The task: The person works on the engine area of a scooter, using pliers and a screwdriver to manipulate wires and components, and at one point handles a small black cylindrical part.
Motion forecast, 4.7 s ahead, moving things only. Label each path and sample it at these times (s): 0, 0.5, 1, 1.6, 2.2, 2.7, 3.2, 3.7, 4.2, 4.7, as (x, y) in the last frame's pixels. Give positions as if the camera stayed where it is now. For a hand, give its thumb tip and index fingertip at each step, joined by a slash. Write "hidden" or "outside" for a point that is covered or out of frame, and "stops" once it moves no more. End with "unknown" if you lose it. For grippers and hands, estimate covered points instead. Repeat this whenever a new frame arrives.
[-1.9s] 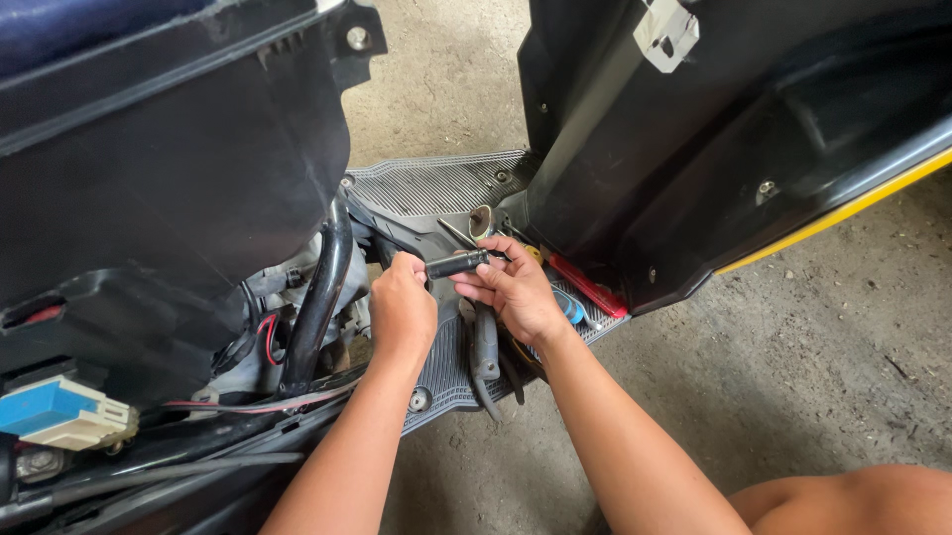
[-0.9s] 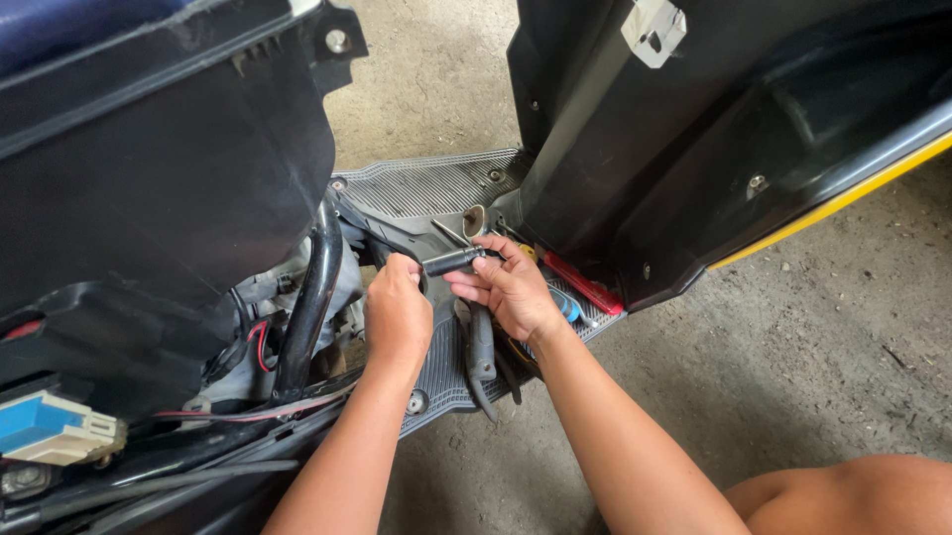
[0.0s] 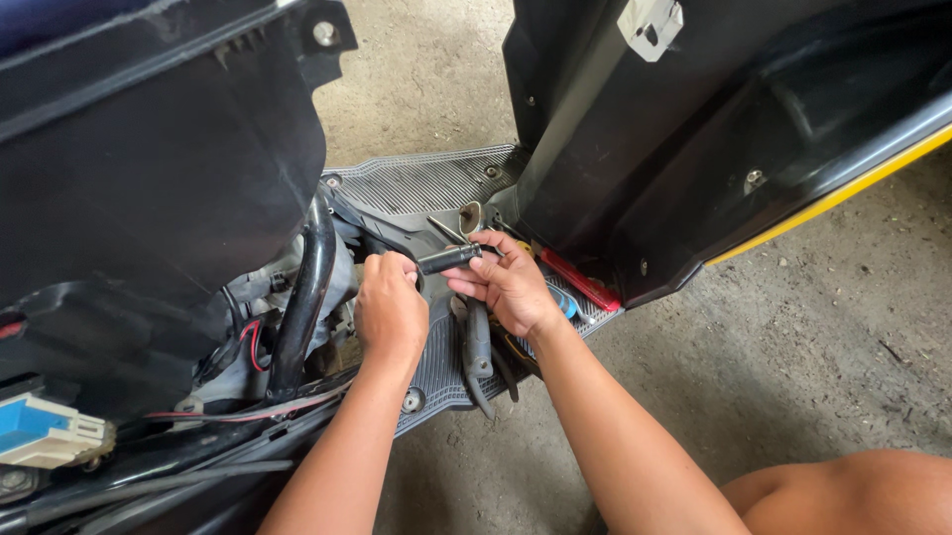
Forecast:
black cylindrical part: (448, 259) (449, 258) (447, 259) (492, 256) (490, 261) (490, 286) (483, 264) (498, 253) (489, 231) (462, 249)
left hand: (412, 273)/(409, 272) (409, 269)/(408, 269) (412, 270)/(407, 270) (415, 270)/(407, 269) (431, 269)/(430, 267) (452, 270)/(447, 267) (457, 277)/(449, 276) (439, 271)/(441, 268) (430, 269)/(429, 266) (421, 272)/(420, 271)
right hand: (474, 256)/(470, 237) (476, 256)/(470, 236) (473, 255)/(466, 237) (469, 247)/(471, 247) (466, 248)/(463, 247) (465, 257)/(463, 263) (461, 269)/(463, 275) (498, 239)/(484, 219) (503, 209)/(504, 200) (475, 236)/(478, 222)

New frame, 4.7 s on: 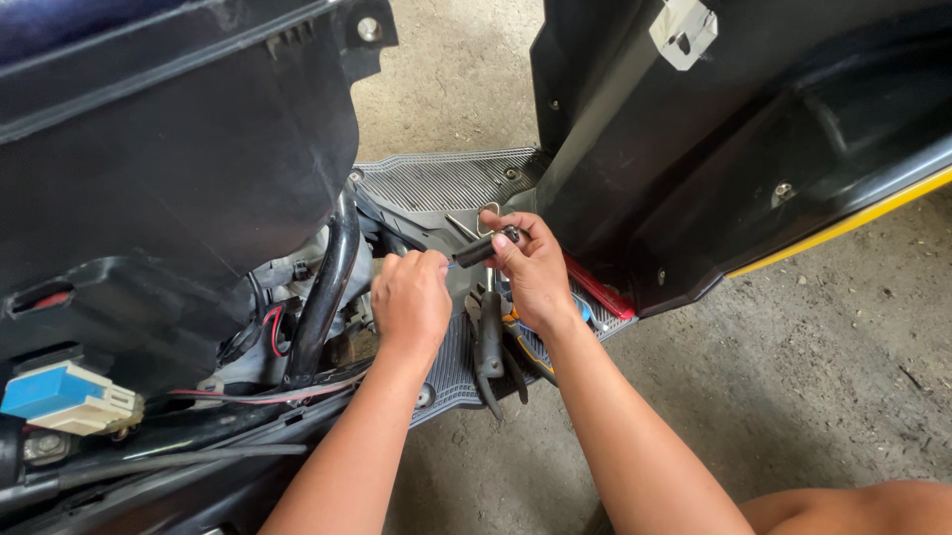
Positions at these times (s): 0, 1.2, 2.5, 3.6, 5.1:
black cylindrical part: (483, 248) (471, 262) stops
right hand: (497, 237)/(501, 223) (492, 272)/(503, 249) (486, 275)/(495, 246) (490, 270)/(497, 245) (489, 264)/(493, 243)

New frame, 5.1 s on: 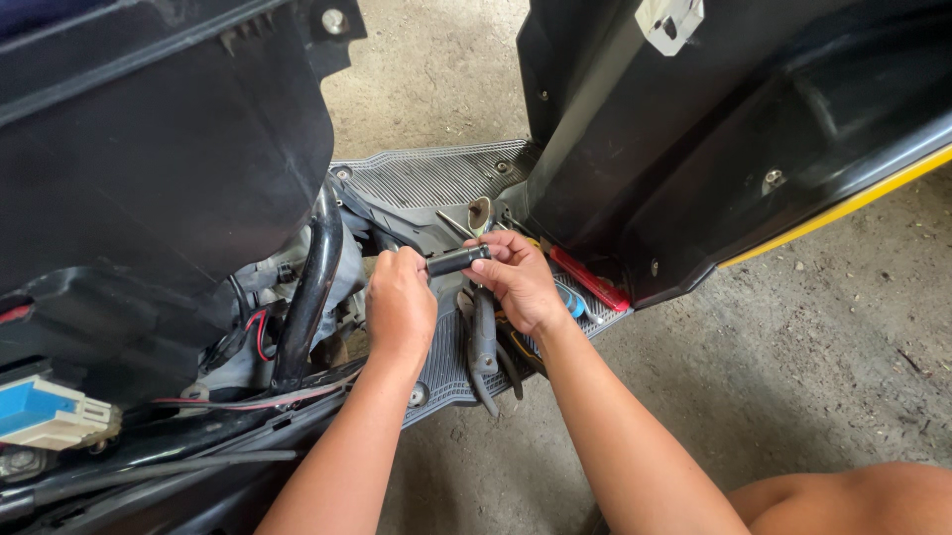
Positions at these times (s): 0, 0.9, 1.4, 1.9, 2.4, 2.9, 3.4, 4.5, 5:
black cylindrical part: (457, 260) (451, 265) (443, 268) (439, 268) (404, 278) (401, 279) (385, 288) (371, 284) (378, 290)
left hand: (421, 270)/(420, 267) (419, 278)/(422, 255) (433, 285)/(424, 264) (428, 286)/(419, 266) (448, 299)/(448, 272) (426, 274)/(454, 291) (399, 277)/(426, 285) (371, 290)/(381, 277) (378, 287)/(385, 279)
right hand: (479, 261)/(483, 239) (468, 270)/(471, 244) (472, 254)/(478, 261) (471, 251)/(476, 254) (436, 269)/(435, 257) (433, 270)/(431, 255) (427, 281)/(423, 259) (380, 284)/(383, 269) (413, 269)/(421, 256)

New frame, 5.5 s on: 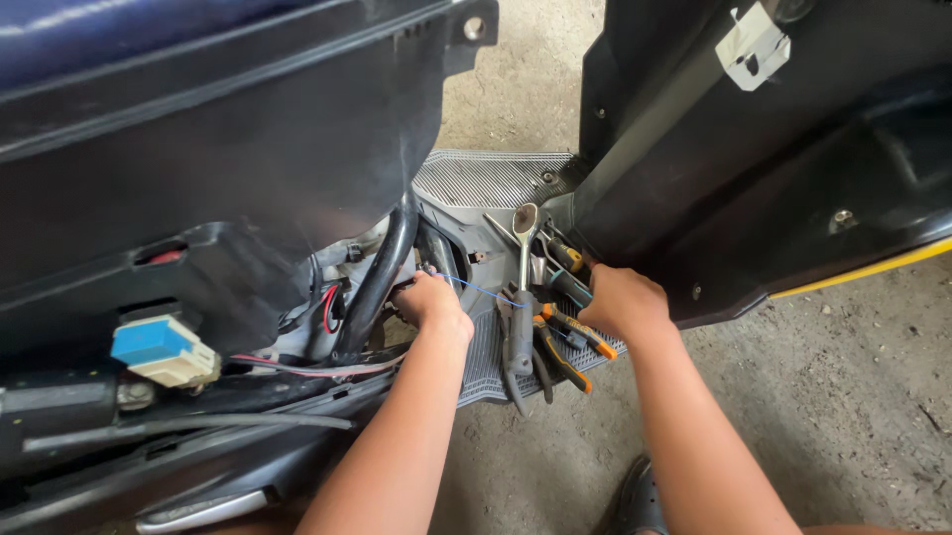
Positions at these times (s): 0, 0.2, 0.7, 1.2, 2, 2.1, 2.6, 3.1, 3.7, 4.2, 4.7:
black cylindrical part: (415, 279) (411, 279) (412, 278) (407, 278) (407, 277) (406, 278) (409, 279) (410, 280) (420, 274) (439, 261) (443, 255)
thin blue wire: (473, 287) (477, 286) (475, 284) (471, 284) (474, 282) (473, 282) (475, 284) (479, 287) (474, 269) (493, 263) (488, 248)
blue and black screwdriver: (567, 282) (578, 286) (631, 218) (479, 155) (415, 158) (408, 194) (572, 205) (570, 267) (565, 305) stops
left hand: (419, 273)/(421, 270) (417, 273)/(417, 272) (416, 272)/(414, 271) (414, 273)/(415, 274) (413, 270)/(412, 269) (412, 270)/(410, 268) (416, 270)/(416, 267) (412, 266)/(426, 270) (433, 263)/(440, 265) (449, 259)/(457, 261) (449, 246)/(462, 253)
right hand: (592, 317)/(590, 260) (593, 312)/(608, 282) (667, 229)/(691, 198) (515, 116)/(521, 91) (414, 104)/(419, 96) (412, 108)/(410, 98) (601, 222)/(623, 211) (573, 297)/(579, 280) (493, 297)/(498, 266) (526, 277)/(529, 248) (502, 239)/(488, 236)

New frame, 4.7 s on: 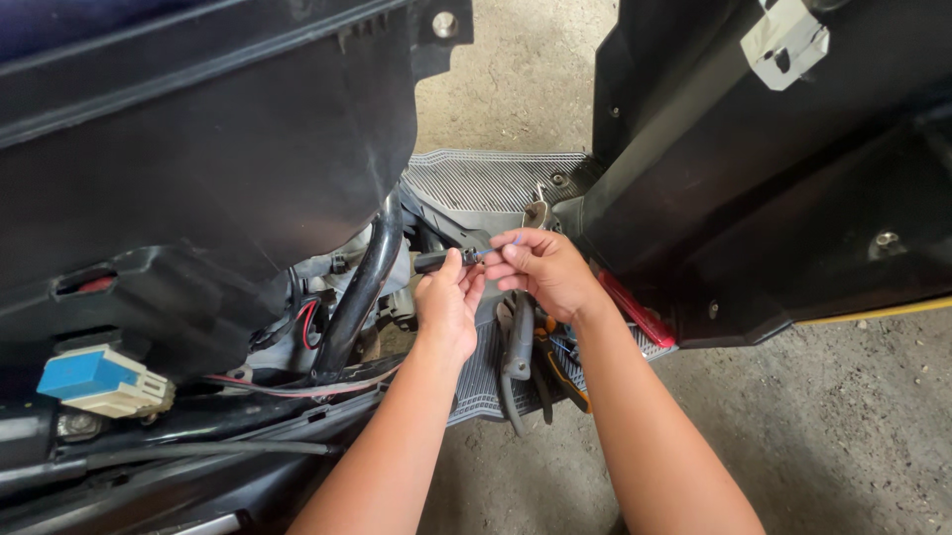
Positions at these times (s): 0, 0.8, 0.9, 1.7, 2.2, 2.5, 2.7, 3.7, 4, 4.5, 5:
black cylindrical part: (445, 260) (459, 253) (460, 252) (493, 244) (493, 241) (494, 241) (495, 241) (488, 246) (485, 250) (484, 244) (478, 256)
thin blue wire: (492, 254) (506, 246) (509, 243) (442, 260) hidden hidden hidden hidden hidden hidden hidden
left hand: (451, 251)/(465, 259) (468, 241)/(480, 248) (470, 241)/(480, 248) (482, 251)/(485, 279) (460, 261)/(456, 257) (461, 262)/(456, 261) (461, 264)/(454, 263) (451, 260)/(454, 251) (452, 256)/(450, 242) (475, 267)/(464, 235) (473, 269)/(460, 259)
right hand: (507, 246)/(493, 242) (514, 240)/(502, 237) (522, 239)/(509, 236) (511, 253)/(507, 231) (511, 244)/(505, 222) (514, 241)/(504, 221) (519, 236)/(506, 219) (517, 238)/(507, 223) (515, 242)/(505, 225) (512, 234)/(510, 227) (497, 246)/(497, 247)

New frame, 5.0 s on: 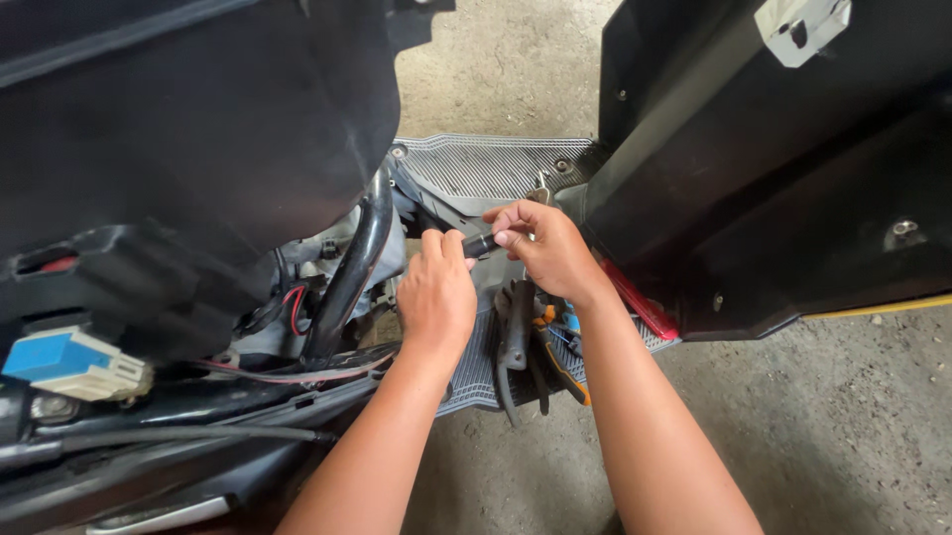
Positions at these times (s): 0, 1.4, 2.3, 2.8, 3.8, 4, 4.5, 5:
black cylindrical part: (478, 245) hidden hidden (426, 259) (419, 265) stops
thin blue wire: hidden (478, 237) (455, 206) (452, 204) (451, 215) (445, 246) stops
left hand: (472, 259)/(458, 248) (479, 244)/(476, 240) (464, 243)/(444, 214) (458, 264)/(470, 256) (400, 264)/(415, 257) (399, 266)/(410, 261) (415, 258)/(421, 253) (417, 259)/(420, 253)
right hand: (496, 234)/(497, 236) (475, 266)/(473, 256) (441, 257)/(435, 259) (435, 259)/(435, 246) (435, 253)/(435, 246) (479, 258)/(480, 254) (572, 344)/(567, 332) (584, 375)/(574, 343)

